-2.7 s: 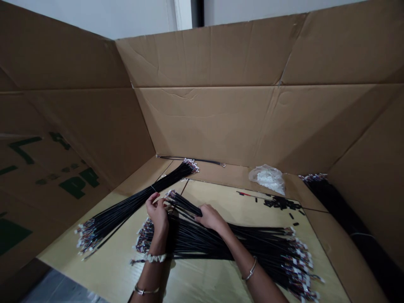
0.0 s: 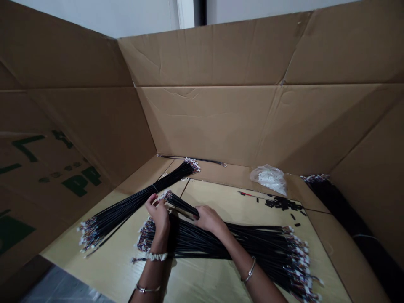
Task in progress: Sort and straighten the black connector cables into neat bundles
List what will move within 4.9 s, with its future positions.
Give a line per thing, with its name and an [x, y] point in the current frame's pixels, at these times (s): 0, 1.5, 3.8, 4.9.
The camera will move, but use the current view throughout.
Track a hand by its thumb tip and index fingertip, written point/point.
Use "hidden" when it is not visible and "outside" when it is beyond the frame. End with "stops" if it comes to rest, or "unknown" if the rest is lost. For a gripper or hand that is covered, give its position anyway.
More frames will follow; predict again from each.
bunch of black connector cables: [193, 211] [205, 198] [210, 193] [196, 213]
left hand: [163, 198]/[155, 195] [194, 197]/[193, 203] [191, 186]/[191, 188] [146, 197]/[139, 196]
right hand: [196, 221]/[195, 217] [200, 205]/[199, 203] [202, 200]/[203, 202] [196, 235]/[196, 226]

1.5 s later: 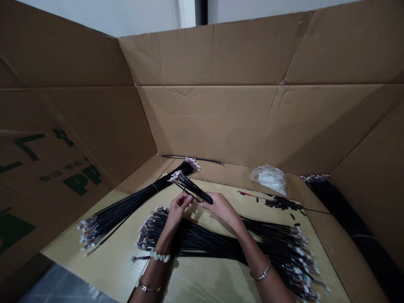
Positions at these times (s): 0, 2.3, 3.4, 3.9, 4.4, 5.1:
bunch of black connector cables: [205, 197] [210, 192] [196, 213] [213, 190] [211, 192] [207, 195]
left hand: [195, 196]/[193, 203] [192, 185]/[191, 187] [147, 196]/[139, 195] [168, 188]/[169, 193] [182, 195]/[183, 195] [192, 191]/[191, 193]
right hand: [200, 204]/[199, 202] [202, 200]/[204, 201] [196, 233]/[196, 225] [208, 201]/[209, 202] unknown

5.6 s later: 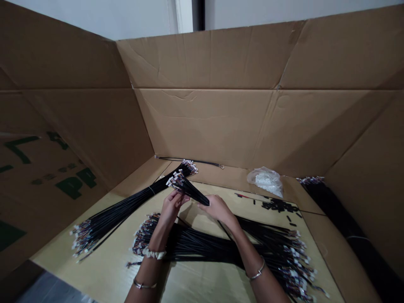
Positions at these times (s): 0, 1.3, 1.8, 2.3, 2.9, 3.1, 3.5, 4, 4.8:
bunch of black connector cables: [202, 199] [195, 212] [194, 211] [195, 205] [188, 212] [188, 213] [187, 213] [189, 211] [207, 192]
left hand: [184, 194]/[183, 192] [152, 184]/[166, 183] [164, 185]/[176, 192] [175, 187]/[179, 186] [171, 183]/[169, 192] [173, 184]/[169, 195] [173, 185]/[171, 192] [176, 187]/[174, 186] [198, 198]/[195, 205]

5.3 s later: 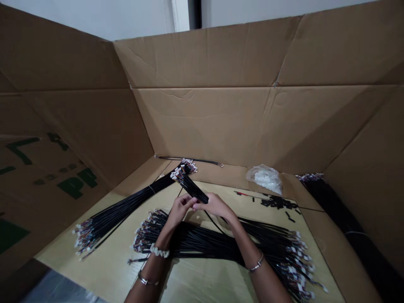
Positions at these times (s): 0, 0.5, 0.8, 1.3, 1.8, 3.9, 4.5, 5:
bunch of black connector cables: [201, 196] [200, 199] [197, 202] [191, 208] [201, 192] [194, 201] stops
left hand: [199, 199]/[195, 206] [198, 199]/[196, 207] [195, 195]/[195, 194] [173, 187]/[181, 182] [222, 245]/[225, 231] [179, 208]/[180, 211] [182, 195]/[181, 200] [178, 202]/[176, 206]
right hand: [194, 207]/[195, 207] [193, 211]/[196, 210] [192, 209]/[193, 208] [188, 220]/[188, 215] [195, 198]/[201, 203] [193, 212]/[194, 211] [191, 212]/[193, 209] [190, 210]/[192, 209]

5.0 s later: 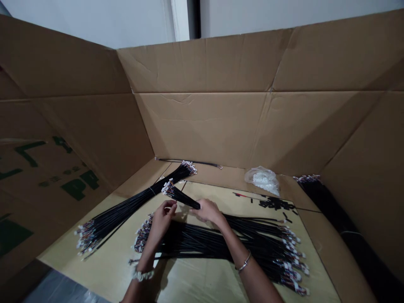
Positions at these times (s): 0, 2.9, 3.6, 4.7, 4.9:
left hand: [179, 203]/[177, 207] [175, 199]/[175, 205] [184, 199]/[181, 201] [171, 214]/[163, 224] [169, 215]/[163, 224]
right hand: [190, 211]/[192, 210] [188, 219]/[191, 216] [187, 215]/[190, 212] stops

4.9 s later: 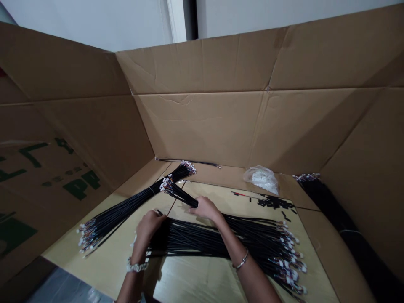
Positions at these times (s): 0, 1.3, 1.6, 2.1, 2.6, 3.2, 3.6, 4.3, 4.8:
left hand: [168, 214]/[161, 222] [175, 200]/[175, 202] [176, 197]/[175, 202] [174, 187]/[175, 186] [176, 209]/[176, 202] [167, 213]/[167, 214] [168, 195]/[165, 190] [173, 190]/[166, 183] [164, 213]/[162, 210]

